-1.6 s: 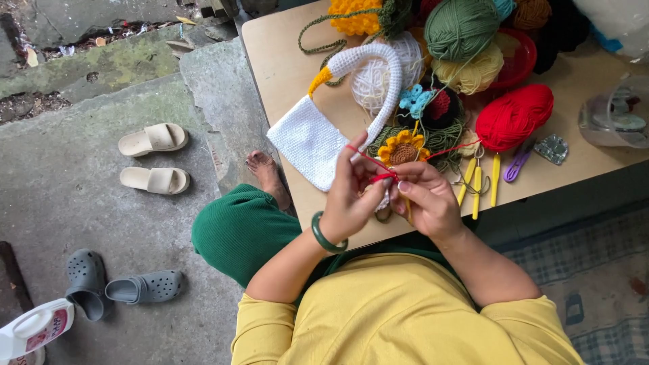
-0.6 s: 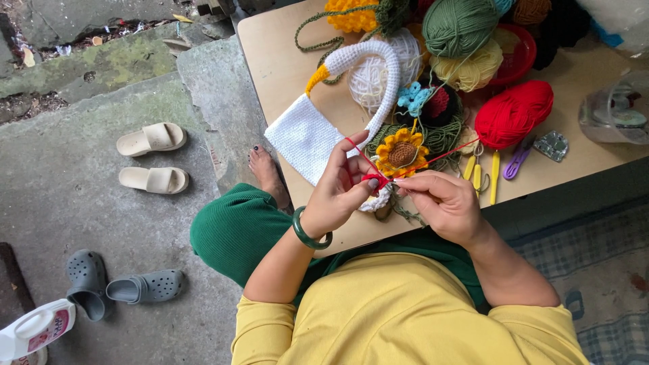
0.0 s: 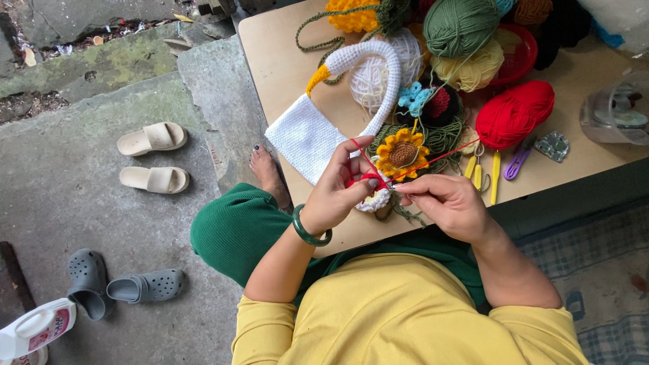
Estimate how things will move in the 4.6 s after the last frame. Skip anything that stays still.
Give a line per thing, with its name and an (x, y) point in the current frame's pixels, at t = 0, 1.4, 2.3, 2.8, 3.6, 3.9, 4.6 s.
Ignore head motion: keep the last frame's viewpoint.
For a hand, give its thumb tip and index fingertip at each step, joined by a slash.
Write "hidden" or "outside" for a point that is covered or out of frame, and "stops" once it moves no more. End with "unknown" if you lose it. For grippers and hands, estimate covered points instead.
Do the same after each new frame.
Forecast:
left hand: (375, 183)/(370, 137) (381, 186)/(371, 140) (377, 178)/(364, 157) (383, 178)/(347, 134) (377, 180)/(357, 130) (378, 184)/(375, 138) (385, 179)/(365, 130)
right hand: (410, 193)/(399, 189) (409, 190)/(390, 183) (397, 187)/(387, 172) (397, 182)/(394, 171) (406, 186)/(386, 174) (399, 188)/(391, 175) (405, 184)/(402, 173)

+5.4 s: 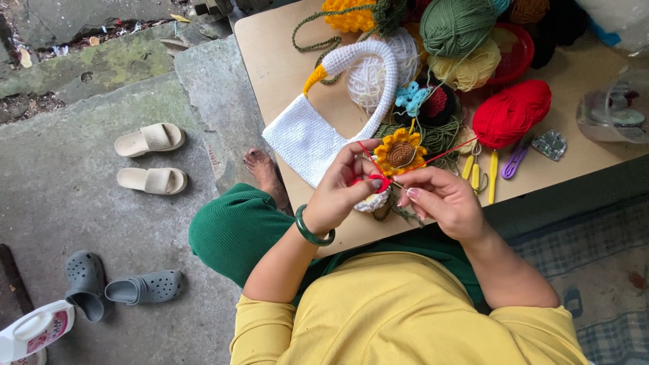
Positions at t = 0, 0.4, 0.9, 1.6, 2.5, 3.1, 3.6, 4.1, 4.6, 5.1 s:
left hand: (381, 185)/(376, 140) (383, 181)/(372, 136) (381, 182)/(371, 141) (385, 186)/(369, 138) (389, 188)/(370, 139) (387, 186)/(370, 138) (381, 187)/(374, 148) (383, 177)/(368, 136) (381, 179)/(366, 142) (385, 177)/(361, 131)

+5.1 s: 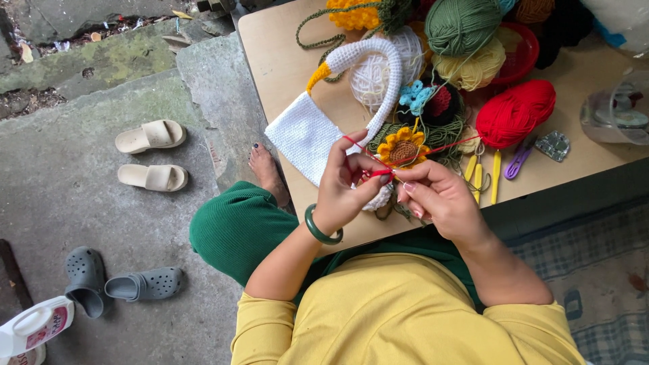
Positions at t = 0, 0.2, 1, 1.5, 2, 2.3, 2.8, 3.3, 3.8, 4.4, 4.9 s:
small red crochet piece: (376, 175) (376, 177) (381, 180) (382, 178) (384, 181) (376, 184) (381, 178) (376, 180) (383, 182) (384, 186) (378, 187)
left hand: (388, 177)/(365, 131) (389, 178)/(370, 131) (391, 180)/(364, 129) (388, 179)/(369, 130) (389, 184)/(373, 130) (385, 186)/(384, 138) (390, 178)/(371, 132) (383, 181)/(371, 134) (390, 184)/(380, 137) (385, 184)/(378, 143) (385, 186)/(380, 146)
right hand: (407, 187)/(397, 175) (405, 186)/(396, 174) (404, 181)/(398, 168) (416, 182)/(399, 169) (409, 189)/(395, 171) (406, 189)/(396, 175) (407, 182)/(409, 165) (407, 187)/(400, 181) (413, 190)/(402, 174) (410, 188)/(397, 178) (419, 191)/(395, 183)

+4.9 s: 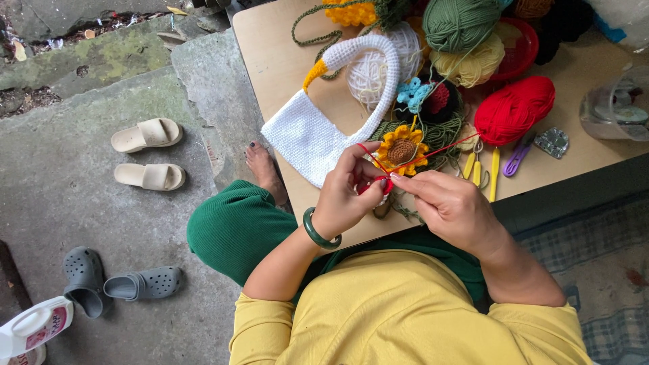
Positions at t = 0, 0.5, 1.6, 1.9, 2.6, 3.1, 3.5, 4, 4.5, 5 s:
yellow-handled crochet hook: (406, 184) (407, 181) (405, 180) (417, 207) (405, 180) (408, 183) (405, 189) (411, 188) (407, 184) (406, 181)
left hand: (383, 184)/(378, 144) (387, 177)/(392, 158) (377, 178)/(375, 136) (385, 178)/(391, 151) (388, 178)/(379, 135) (382, 184)/(382, 146) (383, 186)/(387, 150) (388, 185)/(388, 152) (386, 184)/(385, 155) (386, 175)/(394, 157)
right hand: (417, 189)/(393, 180) (415, 183)/(395, 172) (411, 182)/(390, 174) (402, 184)/(390, 165) (409, 179)/(404, 165) (409, 185)/(400, 182) (412, 193)/(405, 188) (409, 186)/(400, 171) (417, 187)/(394, 177) (411, 180)/(393, 172)

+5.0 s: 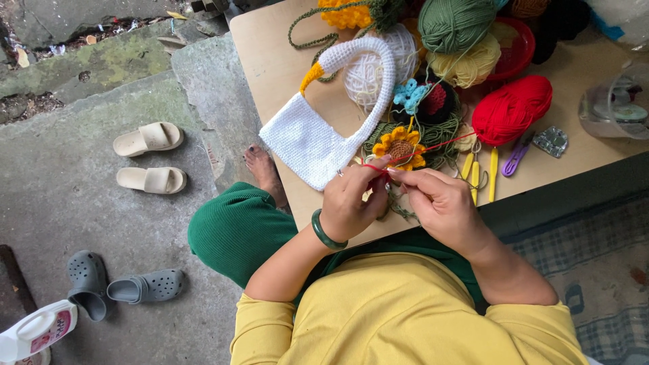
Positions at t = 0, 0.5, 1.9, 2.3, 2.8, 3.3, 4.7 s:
small red crochet piece: (376, 181) (369, 177) (366, 176) (370, 177) (374, 177) (364, 174) (360, 172)
yellow-handled crochet hook: (404, 182) (402, 192) (402, 195) (407, 208) (402, 201) (399, 178) (403, 182)
left hand: (383, 176)/(391, 159) (380, 174)/(365, 136) (379, 176)/(376, 138) (379, 177)/(378, 138) (384, 177)/(388, 146) (377, 172)/(368, 135) (374, 177)/(376, 147)
right hand: (409, 181)/(390, 174) (396, 175)/(392, 162) (394, 184)/(386, 167) (396, 182)/(386, 165) (393, 183)/(384, 163) (400, 179)/(404, 158) (406, 185)/(394, 184)

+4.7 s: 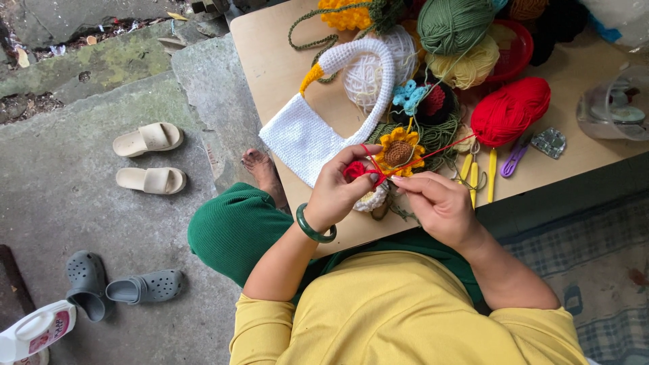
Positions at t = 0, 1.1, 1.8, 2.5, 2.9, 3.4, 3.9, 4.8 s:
right hand: (406, 186)/(394, 184) (405, 187)/(397, 180) (412, 194)/(399, 187) (401, 185)/(393, 170) (405, 187)/(390, 179) (410, 186)/(386, 176) (406, 187)/(385, 177) (397, 180)/(388, 164)

